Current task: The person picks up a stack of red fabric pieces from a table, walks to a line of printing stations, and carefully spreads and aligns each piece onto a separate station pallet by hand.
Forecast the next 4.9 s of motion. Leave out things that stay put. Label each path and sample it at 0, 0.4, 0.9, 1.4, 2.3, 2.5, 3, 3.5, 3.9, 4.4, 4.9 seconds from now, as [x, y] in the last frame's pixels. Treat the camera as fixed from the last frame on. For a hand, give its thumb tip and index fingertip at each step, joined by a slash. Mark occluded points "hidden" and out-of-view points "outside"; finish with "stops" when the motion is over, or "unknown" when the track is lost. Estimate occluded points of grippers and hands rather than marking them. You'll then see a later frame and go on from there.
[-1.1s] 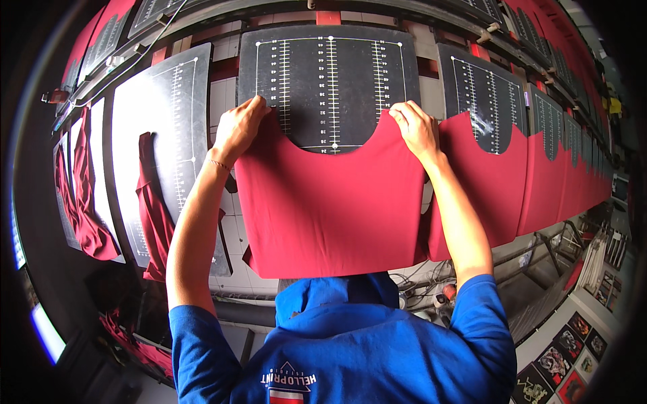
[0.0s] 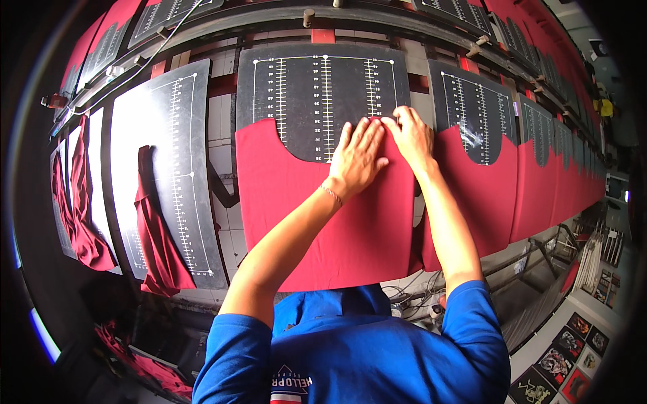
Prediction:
red fabric shirt panel: [157, 232] [157, 232] [157, 232] [157, 232] [157, 232] [157, 232] [157, 232] [157, 232] [162, 232] [138, 237] [139, 274]
left hand: [387, 159]/[381, 126] [237, 201]/[227, 187] [238, 236]/[253, 229] [240, 236]/[254, 232] [244, 265]/[246, 255] [260, 291]/[256, 288] [298, 145]/[272, 120] [310, 202]/[298, 170] [159, 270]/[155, 269] [76, 213]/[86, 194] [97, 274]/[105, 262]
right hand: [386, 118]/[397, 115] [420, 209]/[417, 200] [415, 241]/[404, 231] [343, 208]/[350, 174] [312, 299]/[289, 277] [371, 168]/[365, 134] [366, 290]/[363, 264] [251, 295]/[246, 283] [187, 255]/[193, 249] [181, 209]/[181, 205] [235, 284]/[238, 257]

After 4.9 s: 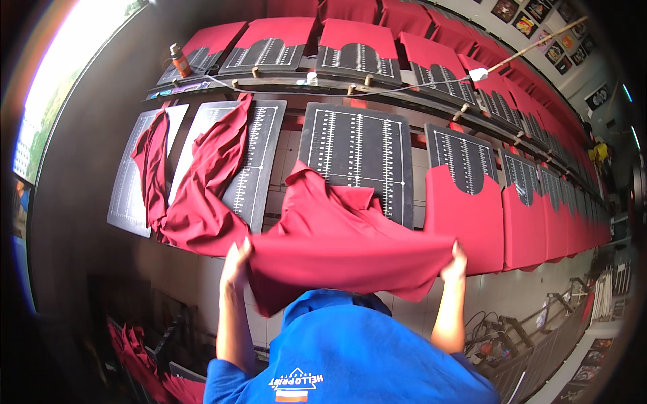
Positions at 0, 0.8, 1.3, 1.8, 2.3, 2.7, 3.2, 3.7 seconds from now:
red fabric shirt panel: [344, 247] [363, 187] [342, 228] [347, 247] [349, 222] stops
left hand: [252, 243]/[263, 236] [234, 193]/[239, 197] [245, 291]/[245, 295] [253, 302]/[254, 306] [295, 203]/[296, 184] [315, 155]/[315, 153] [312, 149]/[308, 148] [308, 146]/[305, 136]
right hand: [456, 242]/[447, 232] [477, 216]/[467, 213] [420, 299]/[423, 299] [409, 317]/[412, 317] [400, 211]/[403, 200] [389, 167]/[393, 164] [390, 155]/[391, 154] [392, 154]/[400, 151]

